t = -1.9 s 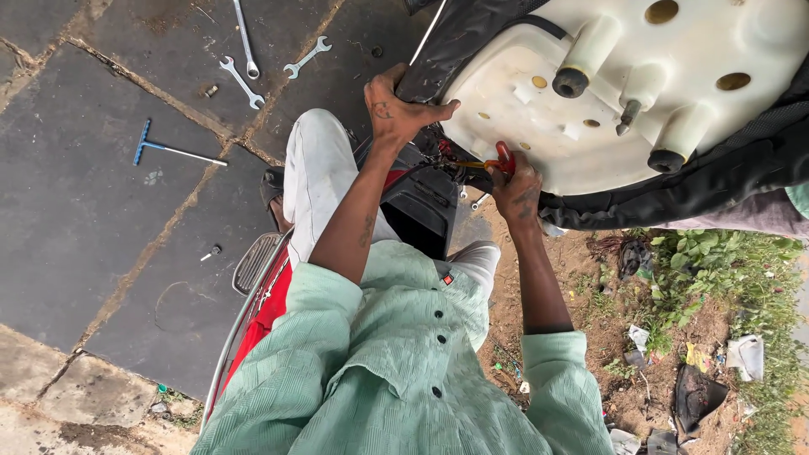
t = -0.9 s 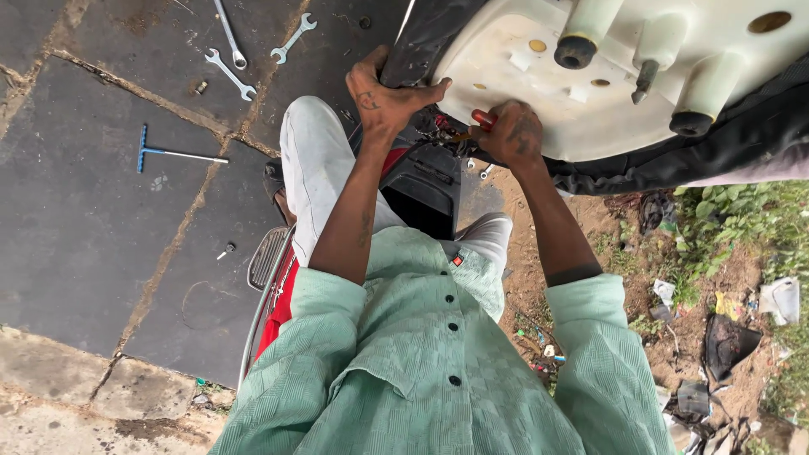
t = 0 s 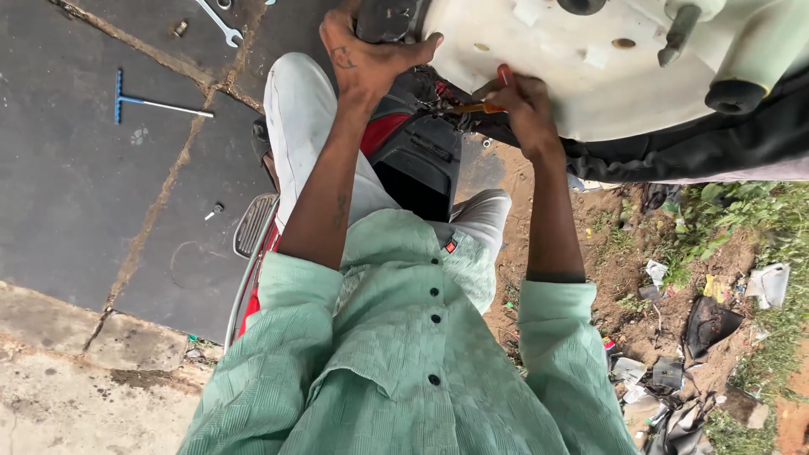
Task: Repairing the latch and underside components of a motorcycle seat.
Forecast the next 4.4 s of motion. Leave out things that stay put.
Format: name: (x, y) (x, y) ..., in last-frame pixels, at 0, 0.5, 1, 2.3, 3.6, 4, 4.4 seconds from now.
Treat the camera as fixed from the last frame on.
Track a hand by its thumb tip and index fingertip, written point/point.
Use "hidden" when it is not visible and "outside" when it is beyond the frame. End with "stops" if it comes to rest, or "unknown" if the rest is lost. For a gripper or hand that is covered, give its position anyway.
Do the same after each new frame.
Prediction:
red-orange T-handle screwdriver: (492, 106) (492, 104) (495, 102) (460, 88) (487, 97) (480, 101) (473, 104)
black motorcycle seat with white underside: (651, 51) (660, 18) (669, 4) outside (671, 7) outside outside
left hand: (433, 40)/(397, 20) (437, 30)/(399, 20) (442, 29)/(411, 12) (434, 34)/(396, 4) (439, 42)/(406, 11) (441, 38)/outside (440, 34)/(401, 3)
right hand: (489, 97)/(482, 99) (493, 50)/(477, 77) (507, 73)/(484, 92) (496, 72)/(461, 65) (500, 67)/(471, 98) (464, 87)/(466, 89) (463, 95)/(465, 94)

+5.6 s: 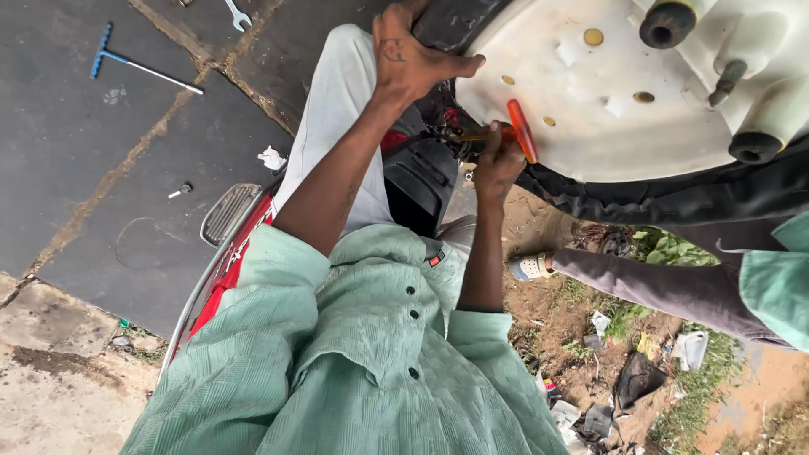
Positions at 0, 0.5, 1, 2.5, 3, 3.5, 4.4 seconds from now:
red-orange T-handle screwdriver: (508, 134) (499, 134) (489, 137) (495, 141) (505, 145) (516, 166) hidden
black motorcycle seat with white underside: (683, 78) (674, 80) (672, 81) (678, 94) (689, 94) (700, 93) (651, 99)
left hand: (476, 63)/(443, 21) (474, 66)/(447, 27) (477, 64)/(453, 26) (477, 59)/(459, 42) (487, 64)/(465, 31) (496, 65)/(453, 44) unknown
right hand: (494, 126)/(490, 133) (492, 136)/(501, 117) (473, 135)/(491, 115) (489, 130)/(521, 121) (525, 119)/(518, 118) (540, 136)/(531, 146) (700, 195)/(710, 182)

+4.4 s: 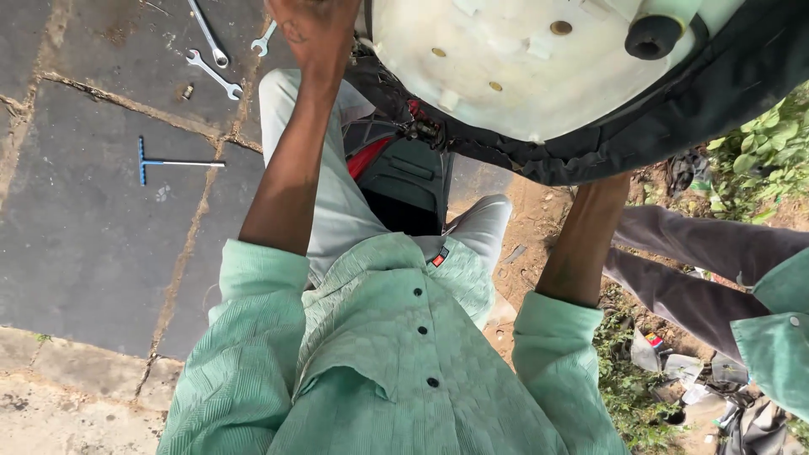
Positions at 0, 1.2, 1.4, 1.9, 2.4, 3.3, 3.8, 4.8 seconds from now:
red-orange T-handle screwdriver: hidden hidden (591, 190) (494, 220) (500, 205) (490, 208) (486, 209) hidden
black motorcycle seat with white underside: (588, 32) (596, 42) (591, 39) (588, 21) outside (579, 7) stops
right hand: (680, 113)/(688, 95) (661, 133)/(672, 122) (631, 145)/(635, 137) (535, 191)/(533, 179) (519, 152)/(520, 151) (533, 166)/(542, 152) (505, 155)/(504, 147) (449, 161)/(453, 158)

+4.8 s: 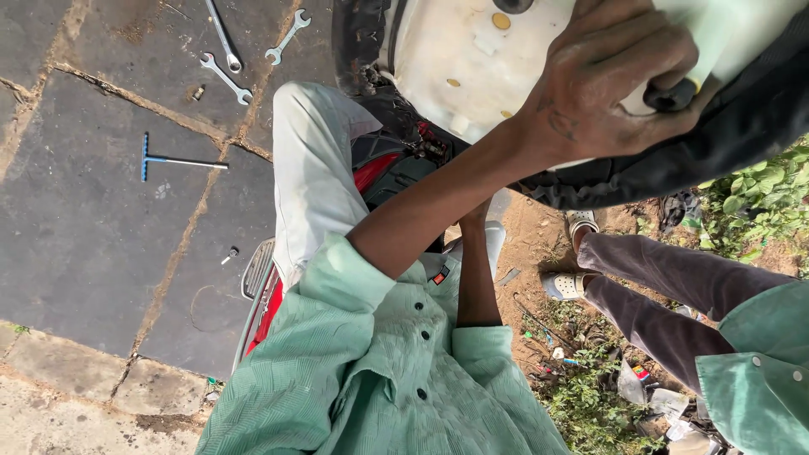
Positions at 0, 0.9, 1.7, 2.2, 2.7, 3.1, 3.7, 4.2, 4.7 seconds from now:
left hand: (706, 79)/(669, 74) (682, 112)/(689, 65) (700, 103)/(700, 65) (679, 120)/(667, 101) (679, 127)/(677, 91) (690, 123)/(676, 87) (688, 112)/(680, 82) (685, 116)/(678, 82) (649, 143)/(679, 119)
right hand: (451, 172)/(455, 170) (432, 152)/(440, 154) (433, 153)/(438, 152) (438, 150)/(447, 150) (433, 148)/(452, 151) (433, 147)/(448, 149) (427, 145)/(442, 149) (429, 143)/(444, 148) (449, 159)/(455, 165)

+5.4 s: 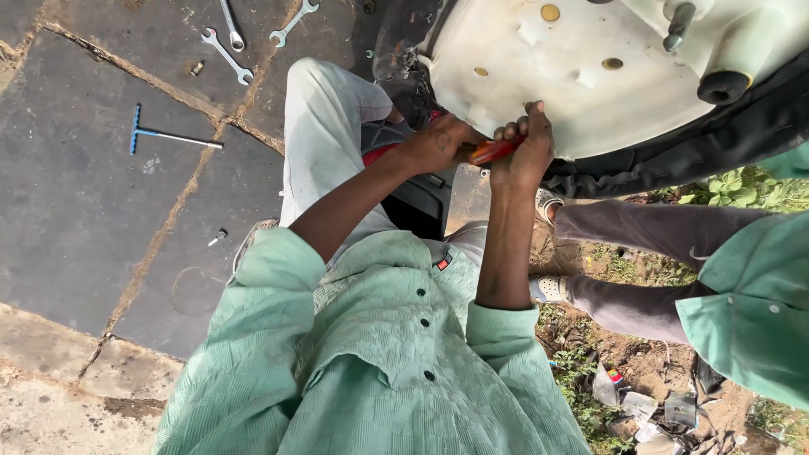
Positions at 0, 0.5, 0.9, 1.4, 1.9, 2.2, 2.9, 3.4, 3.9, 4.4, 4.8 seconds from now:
red-orange T-handle screwdriver: (487, 152) (480, 133) (477, 137) (479, 137) (479, 139) (482, 126) (479, 138) stops
left hand: (470, 160)/(477, 140) (474, 147)/(470, 129) (473, 150)/(474, 129) (473, 148)/(483, 130) (473, 151)/(484, 130) (473, 142)/(483, 124) (470, 148)/(484, 138) (473, 152)/(478, 141) (475, 151)/(486, 138) (476, 162)/(481, 142) (473, 156)/(480, 143)
right hand: (542, 104)/(528, 104) (490, 140)/(492, 119) (490, 140)/(485, 123) (504, 138)/(490, 108) (503, 148)/(483, 109) (490, 127)/(513, 114) (506, 135)/(515, 118) (490, 143)/(493, 114) (508, 130)/(505, 111) (484, 136)/(495, 128) (502, 135)/(499, 119)

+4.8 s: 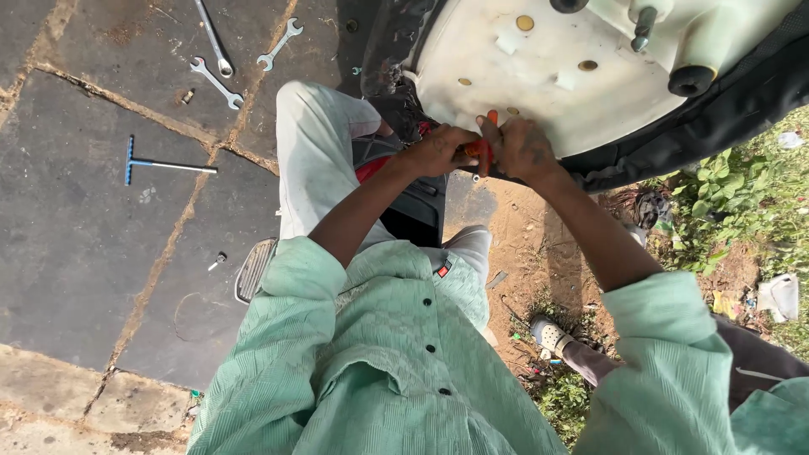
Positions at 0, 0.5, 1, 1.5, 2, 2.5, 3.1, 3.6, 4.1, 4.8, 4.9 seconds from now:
right hand: (500, 144)/(497, 129) (480, 143)/(483, 131) (484, 145)/(483, 125) (499, 151)/(484, 133) (500, 161)/(499, 139) (508, 158)/(497, 137) (505, 156)/(496, 143) (486, 159)/(489, 141) (509, 158)/(473, 133) (494, 164)/(488, 129) (483, 147)/(491, 124)

